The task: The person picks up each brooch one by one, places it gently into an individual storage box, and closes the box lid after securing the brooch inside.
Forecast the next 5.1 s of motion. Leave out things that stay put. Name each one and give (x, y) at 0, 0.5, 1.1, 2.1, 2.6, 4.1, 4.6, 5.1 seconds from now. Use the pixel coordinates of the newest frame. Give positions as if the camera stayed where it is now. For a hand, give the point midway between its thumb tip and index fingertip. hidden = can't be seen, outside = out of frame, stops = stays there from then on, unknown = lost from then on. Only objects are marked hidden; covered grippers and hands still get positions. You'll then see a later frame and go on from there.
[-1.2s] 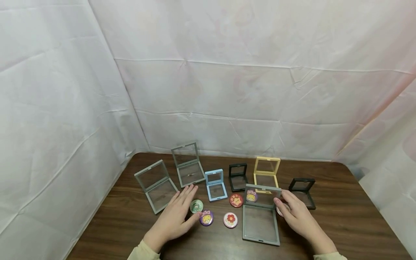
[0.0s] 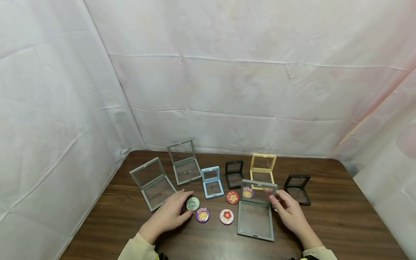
green round brooch: (192, 204) (193, 203) (192, 203) (192, 204) (191, 203) (224, 210) (241, 213) (251, 222)
left hand: (191, 203) (193, 206) (192, 207) (191, 207) (190, 205) (225, 213) (242, 217) (253, 225)

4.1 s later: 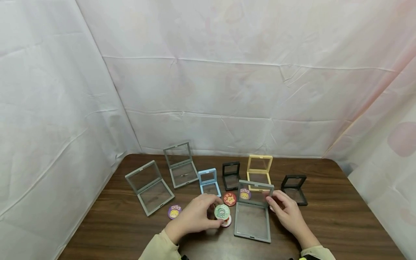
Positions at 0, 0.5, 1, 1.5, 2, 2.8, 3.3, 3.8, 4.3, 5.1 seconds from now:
green round brooch: (222, 212) (239, 215) (249, 223) (251, 221) (250, 221) (251, 220) stops
left hand: (223, 215) (240, 219) (251, 226) (252, 224) (251, 223) (250, 222) (250, 222) (249, 221) (239, 212) (237, 194)

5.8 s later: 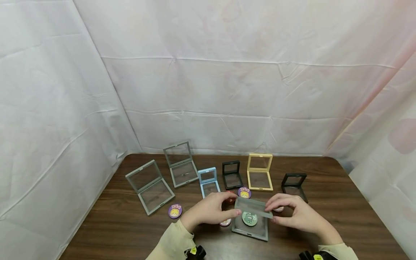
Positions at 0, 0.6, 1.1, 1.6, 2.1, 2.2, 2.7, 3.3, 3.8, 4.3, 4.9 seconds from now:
left hand: (239, 206) (240, 211) (239, 216) (239, 212) stops
right hand: (270, 217) (267, 214) (263, 216) stops

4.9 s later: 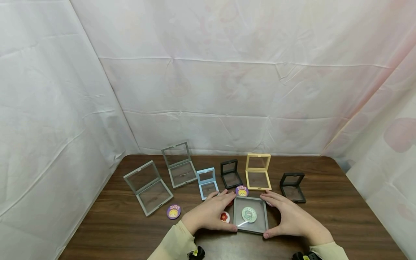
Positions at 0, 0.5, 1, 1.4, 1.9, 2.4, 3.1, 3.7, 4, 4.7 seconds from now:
right hand: (262, 216) (262, 217) (261, 216) (261, 216) (262, 217) (262, 216) (262, 216) (257, 213) (242, 204) (222, 201)

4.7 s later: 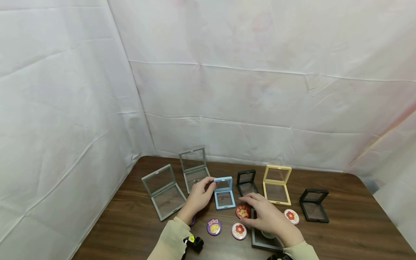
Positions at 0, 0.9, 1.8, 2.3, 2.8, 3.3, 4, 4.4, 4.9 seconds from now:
red round brooch with yellow star: (242, 212) (243, 211) (242, 211) (242, 212) (242, 211) (242, 210) (243, 208) (244, 207) (243, 202)
right hand: (239, 211) (241, 211) (240, 213) (240, 213) (239, 212) (240, 208) (242, 207) (244, 205) (244, 201)

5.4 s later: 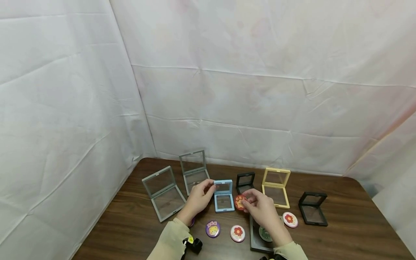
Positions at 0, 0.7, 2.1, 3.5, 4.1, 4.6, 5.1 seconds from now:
red round brooch with yellow star: (241, 204) (228, 200) (225, 201) stops
right hand: (241, 201) (229, 198) (225, 203) (224, 205) (224, 205) (228, 201) (234, 192)

